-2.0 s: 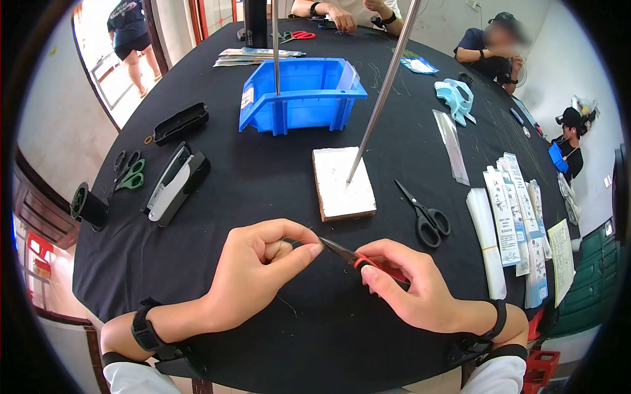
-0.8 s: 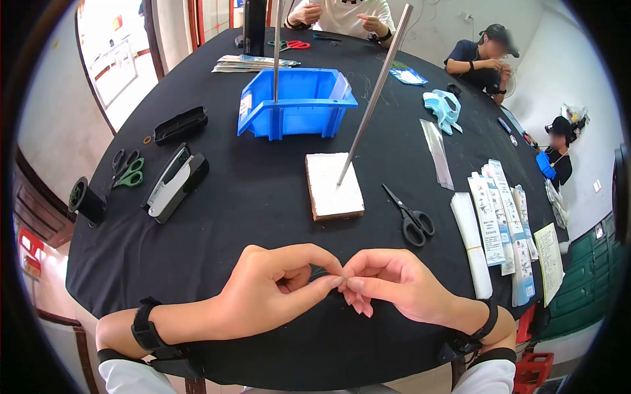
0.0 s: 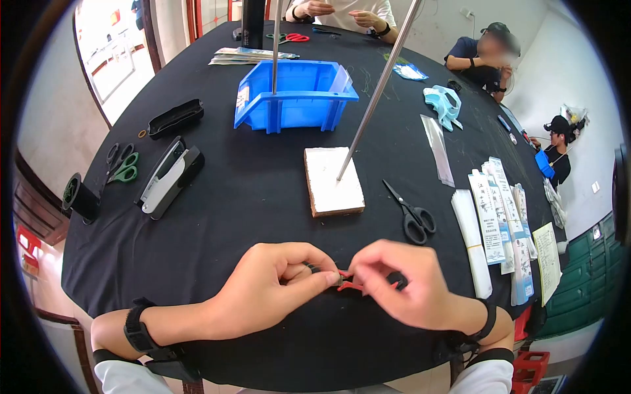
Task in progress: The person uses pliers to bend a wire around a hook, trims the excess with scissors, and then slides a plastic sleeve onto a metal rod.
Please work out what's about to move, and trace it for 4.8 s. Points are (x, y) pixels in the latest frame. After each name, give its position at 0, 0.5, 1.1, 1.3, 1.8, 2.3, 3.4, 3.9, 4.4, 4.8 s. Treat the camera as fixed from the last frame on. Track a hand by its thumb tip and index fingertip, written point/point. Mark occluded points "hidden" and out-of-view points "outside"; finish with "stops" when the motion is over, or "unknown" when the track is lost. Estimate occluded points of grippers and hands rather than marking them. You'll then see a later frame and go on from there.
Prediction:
black scissors: (411, 213) (406, 213) (371, 285) (364, 286) (360, 284) (358, 282) (361, 284) (361, 288) stops
thin wire with hook: (338, 276) (322, 242) (328, 248) (326, 244) stops
left hand: (329, 278)/(326, 276) (314, 243)/(312, 247) (313, 250)/(315, 250) (313, 248)/(315, 249) (316, 245)/(316, 247) (313, 245)/(313, 247) (316, 247)/(314, 247) (317, 247)/(315, 247) (312, 246)/(315, 243) (311, 244)/(312, 242)
right hand: (362, 274)/(359, 270) (417, 234)/(418, 223) (370, 321)/(361, 290) (366, 321)/(355, 290) (363, 313)/(355, 291) (363, 311)/(357, 293) (364, 315)/(360, 296) (359, 324)/(362, 299) stops

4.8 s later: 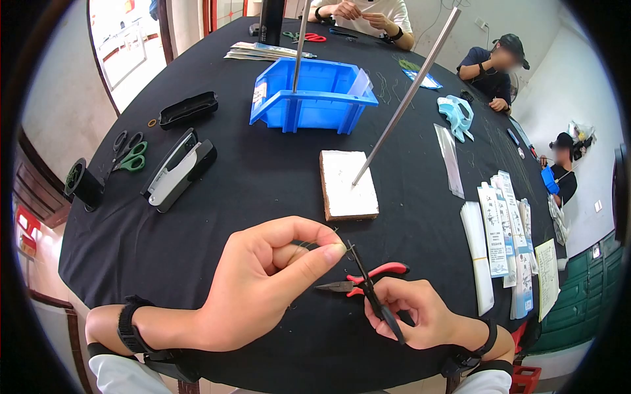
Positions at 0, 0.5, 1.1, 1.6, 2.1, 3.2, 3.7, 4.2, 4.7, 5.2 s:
black scissors: (376, 297) (374, 298) (372, 293) (374, 294) (386, 307) (375, 300) (372, 301) stops
right hand: (368, 332)/(369, 310) (371, 330)/(367, 306) (377, 319)/(372, 304) (374, 318)/(375, 308) (398, 339)/(384, 338) (366, 335)/(364, 311) (362, 336)/(367, 314) (368, 330)/(369, 314) (368, 328)/(364, 309) (372, 324)/(367, 306)

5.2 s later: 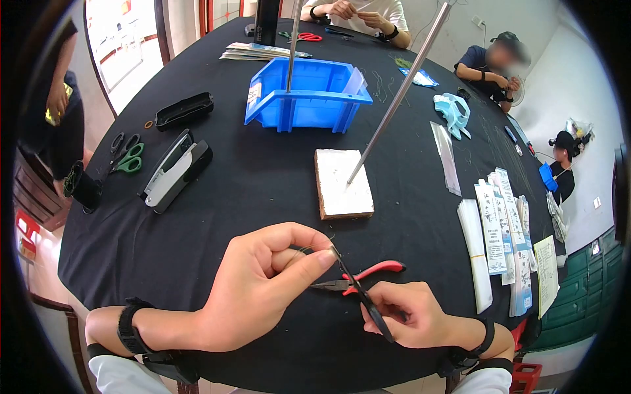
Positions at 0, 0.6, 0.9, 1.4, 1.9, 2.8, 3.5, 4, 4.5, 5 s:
black scissors: (365, 297) (404, 235) stops
thin wire with hook: (332, 248) (351, 266) (363, 284) (359, 282) (358, 283) (358, 287) (345, 262) (311, 243) (292, 241) (308, 252)
left hand: (329, 255)/(326, 254) (341, 271)/(341, 263) (345, 286)/(348, 281) (343, 289)/(350, 276) (343, 291)/(349, 277) (345, 294)/(351, 281) (329, 257)/(334, 257) (303, 224)/(299, 237) (278, 310)/(284, 294) (309, 308)/(303, 300)
right hand: (368, 322)/(363, 304) (422, 242)/(418, 232) (378, 291)/(357, 291) (369, 292)/(369, 285) (366, 293)/(364, 287) (369, 296)/(367, 292) (370, 291)/(374, 285) (362, 255)/(365, 256) (355, 248)/(363, 247) (335, 307)/(338, 291)

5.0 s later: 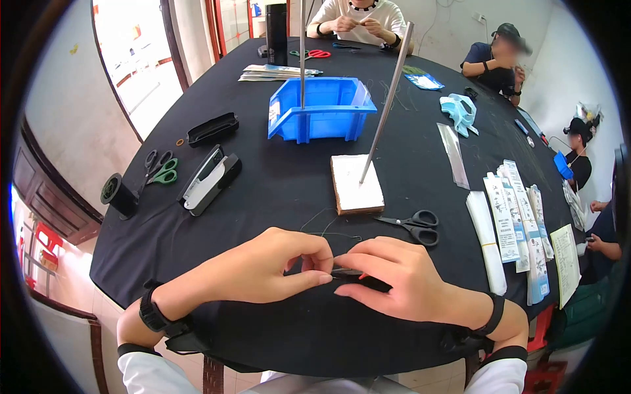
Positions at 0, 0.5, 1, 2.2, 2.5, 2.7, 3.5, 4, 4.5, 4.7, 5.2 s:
red-handled needle-nose pliers: (355, 273) (355, 273) (355, 273) (355, 273) (355, 273) (355, 273) (393, 263) (389, 233) (386, 242) stops
thin wire with hook: (323, 234) (339, 248) (357, 265) (365, 258) (364, 257) (353, 263) (331, 254) (341, 251) (342, 253) stops
left hand: (325, 281)/(321, 276) (348, 271)/(337, 291) (362, 246)/(365, 257) (363, 265)/(367, 280) (363, 264)/(369, 279) (356, 253)/(360, 270) (328, 208)/(338, 227) (340, 225)/(350, 242) (343, 229)/(353, 247) (343, 230)/(352, 249) (347, 232)/(355, 251)
right hand: (348, 282)/(349, 267) (372, 267)/(377, 259) (387, 270)/(387, 264) (383, 267)/(379, 255) (384, 269)/(379, 260) (382, 270)/(387, 258) (399, 274)/(400, 261) (387, 254)/(394, 237) (381, 260)/(394, 243) (378, 260)/(394, 232) (384, 253)/(392, 226)

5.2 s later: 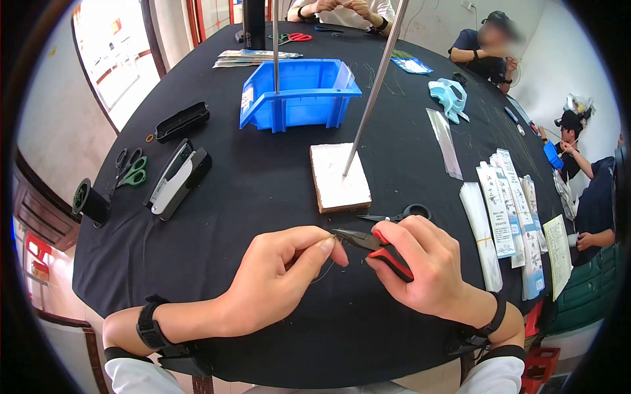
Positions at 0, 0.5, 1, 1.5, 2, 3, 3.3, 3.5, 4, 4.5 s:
red-handled needle-nose pliers: (380, 247) (381, 249) (380, 250) (378, 250) (368, 257) (368, 263) (369, 268) (372, 268) (376, 264) (384, 268)
thin wire with hook: (328, 266) (329, 268) (329, 267) (330, 267) (328, 265) (335, 263) (336, 263) (336, 262) (336, 259) (338, 245)
left hand: (329, 240)/(339, 260) (329, 246)/(339, 266) (325, 241)/(334, 256) (323, 239)/(324, 241) (320, 237)/(323, 241) (324, 245)/(321, 250) (328, 248)/(325, 253) unknown
right hand: (374, 259)/(382, 229) (373, 259)/(383, 231) (373, 260)/(384, 232) (382, 262)/(389, 241) (370, 277)/(371, 263) (367, 282)/(379, 270) (368, 289)/(379, 277) (368, 291)/(374, 282) (374, 285)/(372, 281) (381, 290)/(378, 293)

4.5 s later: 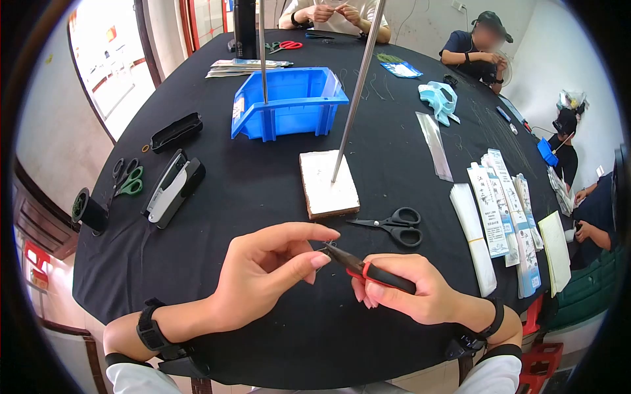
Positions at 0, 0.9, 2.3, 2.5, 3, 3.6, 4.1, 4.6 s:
red-handled needle-nose pliers: (369, 270) (364, 275) (374, 281) (374, 276) (371, 275) (373, 267) (378, 273) (373, 275)
thin wire with hook: (323, 249) (323, 251) (321, 245) (319, 242) (318, 242) (325, 250) (330, 260) (326, 250)
left hand: (323, 255)/(331, 231) (323, 258)/(333, 246) (325, 282)/(334, 255) (324, 275)/(333, 248) (313, 269)/(324, 248) (320, 263)/(328, 241) (318, 267)/(327, 246) (325, 272)/(327, 244)
right hand: (367, 292)/(365, 295) (366, 296)/(364, 291) (378, 300)/(376, 295) (377, 296)/(376, 281) (373, 294)/(378, 282) (375, 288)/(373, 279) (378, 294)/(377, 287) (377, 295)/(377, 289)

